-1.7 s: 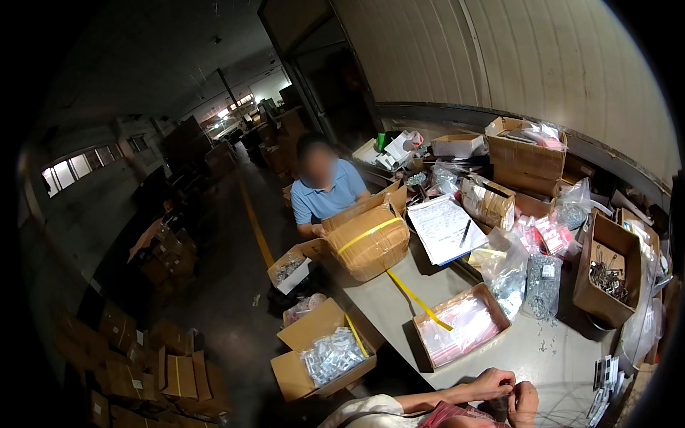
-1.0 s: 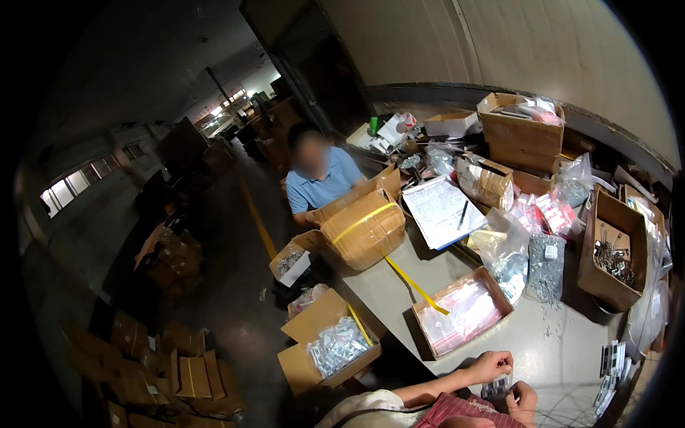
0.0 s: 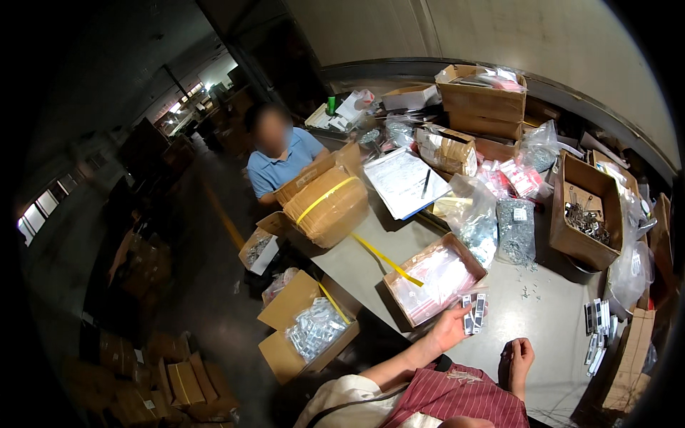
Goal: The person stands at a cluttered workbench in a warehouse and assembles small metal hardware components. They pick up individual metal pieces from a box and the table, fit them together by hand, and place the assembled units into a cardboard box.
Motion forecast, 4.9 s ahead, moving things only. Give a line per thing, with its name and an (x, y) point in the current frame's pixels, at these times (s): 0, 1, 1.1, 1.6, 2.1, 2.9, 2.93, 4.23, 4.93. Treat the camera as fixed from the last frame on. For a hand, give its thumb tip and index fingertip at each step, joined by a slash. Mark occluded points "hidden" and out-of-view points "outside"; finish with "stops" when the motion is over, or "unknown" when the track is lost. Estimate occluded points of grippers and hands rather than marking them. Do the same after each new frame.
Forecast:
clear bag of white hardware pieces: (474, 312) (461, 347) (453, 330) (451, 360) (462, 375) (453, 365) (453, 364) (444, 367) (364, 333)
left hand: (468, 305)/(478, 298) (463, 332)/(472, 350) (453, 310)/(472, 329) (453, 336)/(457, 370) (467, 351)/(465, 384) (454, 343)/(463, 368) (453, 342)/(462, 367) (443, 344)/(471, 363) (352, 323)/(387, 300)
right hand: (514, 342)/(512, 344) (502, 341)/(506, 337) (504, 341)/(506, 338) (501, 343)/(503, 343) (496, 343)/(498, 345) (495, 348)/(496, 343) (495, 347)/(497, 343) (500, 342)/(502, 340) (503, 338)/(507, 342)

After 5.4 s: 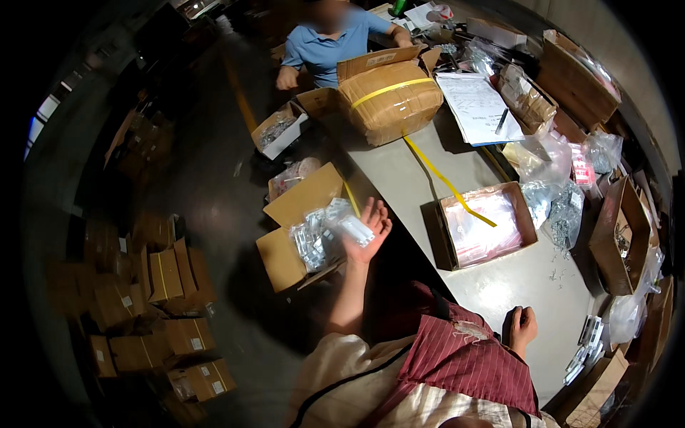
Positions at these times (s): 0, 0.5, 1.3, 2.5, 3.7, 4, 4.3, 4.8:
small clear zip bag: hidden hidden hidden (513, 305) (504, 307) (500, 285) stops
pinch of small screws: hidden hidden hidden hidden hidden (553, 285) (556, 288) (543, 303)
left hand: (346, 213)/(370, 200) (328, 213)/(344, 206) (497, 227)/(495, 216) (518, 295)/(516, 292) (499, 300)/(514, 291) (499, 287)/(511, 279) stops
right hand: (520, 307)/(521, 317) (537, 307)/(533, 314) unknown

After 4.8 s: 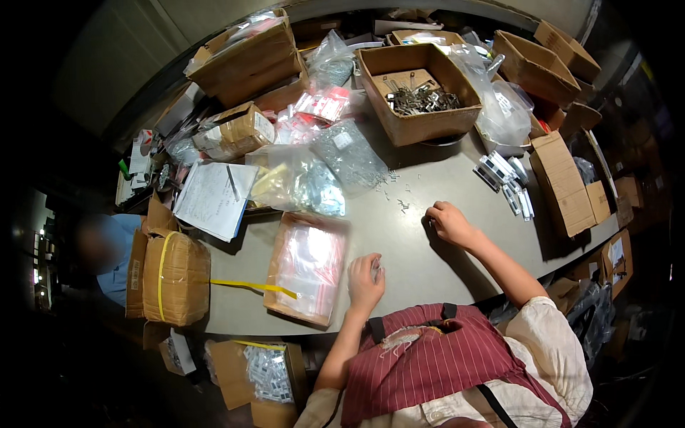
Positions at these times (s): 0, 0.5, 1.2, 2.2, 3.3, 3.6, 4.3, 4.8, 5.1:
small clear zip bag: (376, 269) (413, 257) (432, 253) (399, 260) (420, 267) (424, 269) (426, 271) (431, 270) (440, 279)
white metal hardware pieces: (527, 203) (527, 203) (527, 203) (522, 203) (445, 261) (450, 264) (450, 263) (455, 261) (460, 253)
pinch of small screws: (429, 220) (439, 243) (446, 244) hidden hidden hidden hidden hidden hidden
left hand: (380, 270)/(378, 257) (417, 263)/(418, 248) (440, 261)/(438, 244) (409, 259)/(404, 248) (439, 264)/(434, 256) (442, 267)/(439, 259) (445, 271)/(438, 262) (442, 278)/(437, 262) (458, 285)/(453, 273)
right hand: (437, 222)/(430, 218) (443, 245)/(441, 239) (446, 249)/(449, 241) (516, 211)/(525, 203) (448, 264)/(445, 249) (453, 263)/(447, 253) (454, 267)/(448, 253) (451, 263)/(451, 254) (463, 248)/(459, 238)

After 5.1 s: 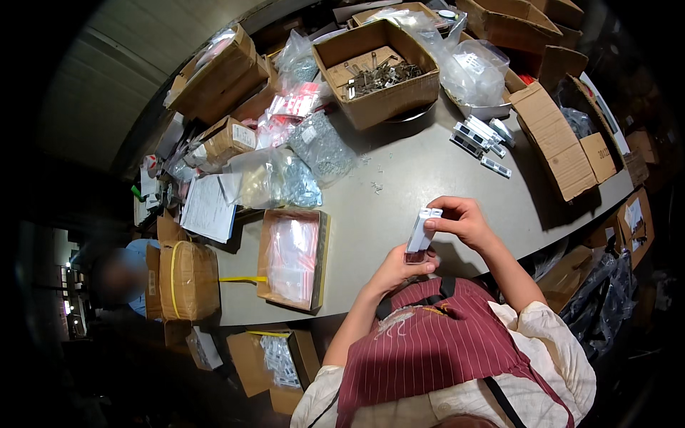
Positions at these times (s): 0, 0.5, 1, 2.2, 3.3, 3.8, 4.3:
small clear zip bag: (415, 258) (425, 269) (420, 260) (419, 263) (409, 249) (414, 248) (412, 244)
white metal hardware pieces: (424, 230) (416, 249) (406, 247) (407, 259) (396, 250) (404, 255) (408, 249)
left hand: (434, 264)/(432, 251) (433, 266)/(437, 260) (428, 255)/(432, 254) (423, 264)/(429, 248) (404, 236)/(401, 232) (405, 242)/(402, 240) (395, 236)/(391, 236)
right hand: (429, 224)/(427, 214) (422, 241)/(421, 234) (419, 236)/(415, 228) (425, 255)/(417, 248) (414, 237)/(415, 230) (417, 242)/(419, 238) (428, 244)/(429, 240)

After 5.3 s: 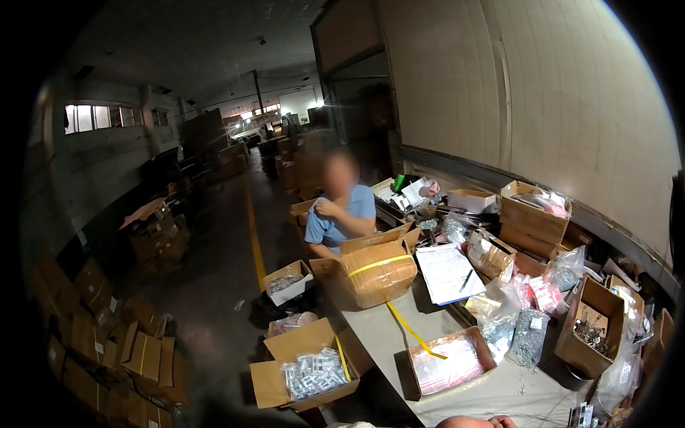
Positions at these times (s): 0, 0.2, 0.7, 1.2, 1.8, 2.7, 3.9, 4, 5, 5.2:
small clear zip bag: (477, 419) (474, 416) (414, 374) (323, 342) (329, 342) (321, 350) hidden hidden hidden hidden
white metal hardware pieces: hidden hidden (414, 374) (325, 342) (329, 342) (321, 350) hidden hidden hidden hidden
small clear zip bag: hidden hidden hidden hidden hidden hidden hidden hidden (462, 356) (463, 389)
left hand: outside/(494, 426) outside/(481, 422) (411, 382)/(420, 377) (319, 344)/(328, 338) (324, 349)/(328, 342) (319, 352)/(321, 349) (379, 351)/(381, 346) (395, 350)/(399, 345) (461, 362)/(458, 362) (473, 386)/(472, 384)
right hand: (496, 415)/(493, 420) (490, 412)/(486, 416) (463, 419)/(464, 421) (460, 414)/(462, 414) (462, 416)/(462, 415) (461, 418)/(460, 416) (456, 420)/(456, 417) (456, 419)/(456, 417) (475, 414)/(473, 411) (474, 405)/(483, 390)

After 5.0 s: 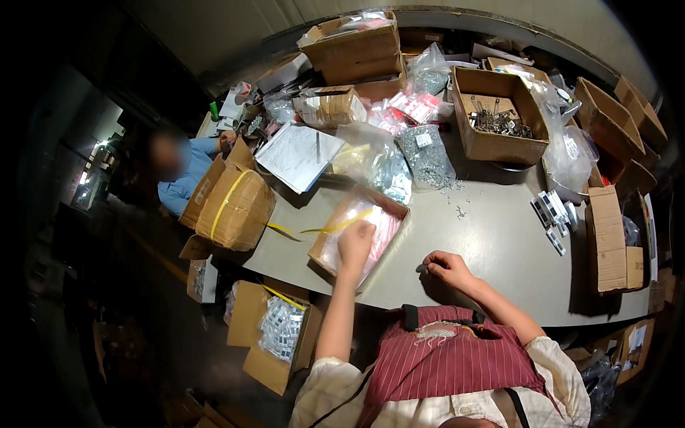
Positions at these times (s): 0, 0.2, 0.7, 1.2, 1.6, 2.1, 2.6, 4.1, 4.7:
small clear zip bag: (367, 221) (391, 256) (446, 279) (453, 284) (447, 292) (451, 283) (454, 283) (441, 258) (441, 260)
left hand: (372, 228)/(369, 229) (398, 246)/(396, 245) (441, 267)/(442, 264) (449, 267)/(449, 264) (448, 268)/(445, 267) (444, 272)/(436, 271) (453, 281)/(448, 270) (444, 257)/(443, 253) (445, 256)/(445, 252)
right hand: (428, 266)/(425, 263) (415, 265)/(414, 242) (450, 277)/(447, 271) (457, 279)/(456, 278) (455, 286)/(454, 286) (463, 275)/(457, 259) (462, 285)/(454, 270) (464, 220)/(468, 215) (465, 231)/(465, 226)

